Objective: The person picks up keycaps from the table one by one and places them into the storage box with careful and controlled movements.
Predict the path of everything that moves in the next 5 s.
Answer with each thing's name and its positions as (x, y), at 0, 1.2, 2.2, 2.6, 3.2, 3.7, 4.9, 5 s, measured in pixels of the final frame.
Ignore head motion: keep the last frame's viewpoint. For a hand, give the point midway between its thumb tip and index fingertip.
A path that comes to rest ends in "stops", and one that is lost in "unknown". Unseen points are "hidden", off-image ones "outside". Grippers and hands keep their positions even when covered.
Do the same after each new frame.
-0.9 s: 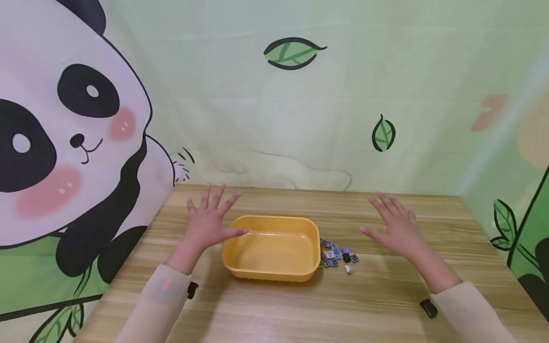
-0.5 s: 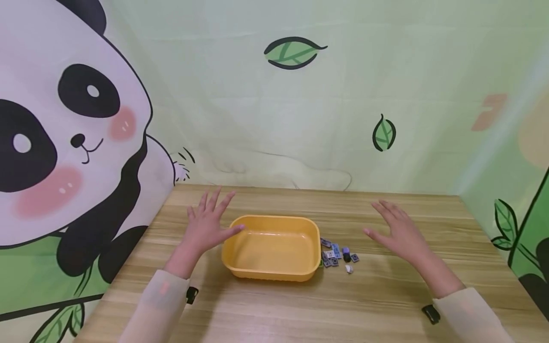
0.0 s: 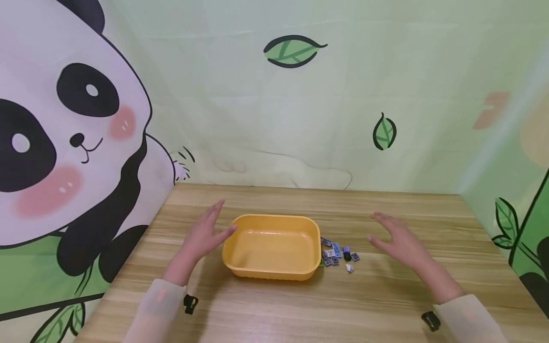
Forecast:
small blue-gray square keycap: (355, 256) (355, 256) (355, 256) (355, 256) (355, 257) (355, 256) (347, 236) (346, 230)
left hand: (230, 209) (228, 229) (232, 234) stops
right hand: (359, 221) (347, 244) (343, 251) (344, 251) (344, 251) (345, 252) (337, 234) (336, 229)

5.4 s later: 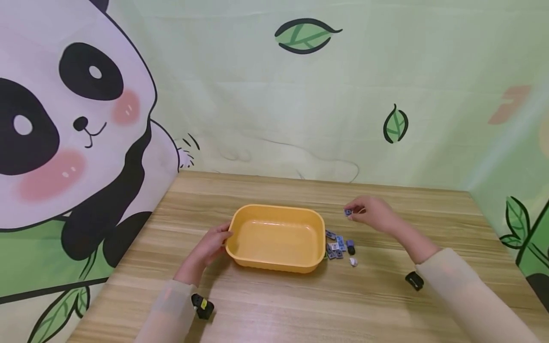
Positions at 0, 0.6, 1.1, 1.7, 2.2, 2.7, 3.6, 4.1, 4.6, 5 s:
small blue-gray square keycap: (348, 212) (339, 199) (328, 189) (307, 178) (288, 181) (274, 183) (253, 212) (252, 224) (252, 230) (254, 232)
right hand: (338, 210) (329, 199) (319, 190) (299, 179) (283, 182) (269, 185) (252, 210) (251, 223) (251, 228) (252, 229)

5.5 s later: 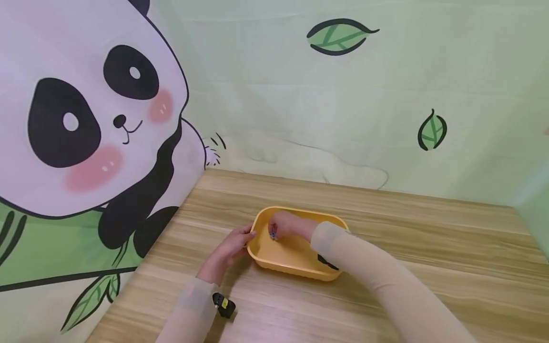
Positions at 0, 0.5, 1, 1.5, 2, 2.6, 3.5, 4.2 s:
right hand: (272, 232) (272, 231) (272, 224) (272, 211) (276, 201) (305, 203) (372, 234) (371, 261)

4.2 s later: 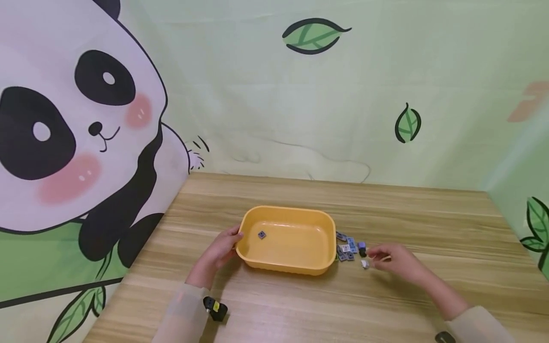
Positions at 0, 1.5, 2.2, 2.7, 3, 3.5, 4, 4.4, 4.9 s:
small white keycap: (365, 264) (365, 264) (364, 264) (366, 260) (367, 252) (367, 229) (357, 211) (342, 198) (323, 190)
right hand: (359, 253) (353, 259) (353, 259) (354, 255) (356, 247) (355, 226) (347, 209) (333, 199) (316, 189)

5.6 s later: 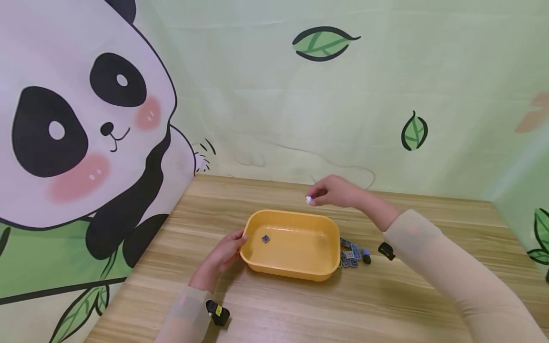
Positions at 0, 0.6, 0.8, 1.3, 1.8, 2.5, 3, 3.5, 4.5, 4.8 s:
small white keycap: (309, 200) (297, 204) (293, 208) (279, 218) (274, 224) (273, 231) (276, 232) (277, 235) stops
right hand: (303, 199) (291, 203) (287, 207) (276, 215) (270, 222) (270, 228) (273, 228) (275, 232) stops

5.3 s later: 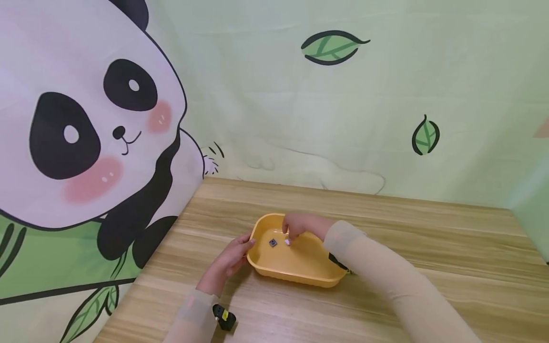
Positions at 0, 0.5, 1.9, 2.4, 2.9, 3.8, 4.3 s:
right hand: (283, 232) (285, 216) (343, 209) (367, 226) (373, 247) (369, 260) (365, 261)

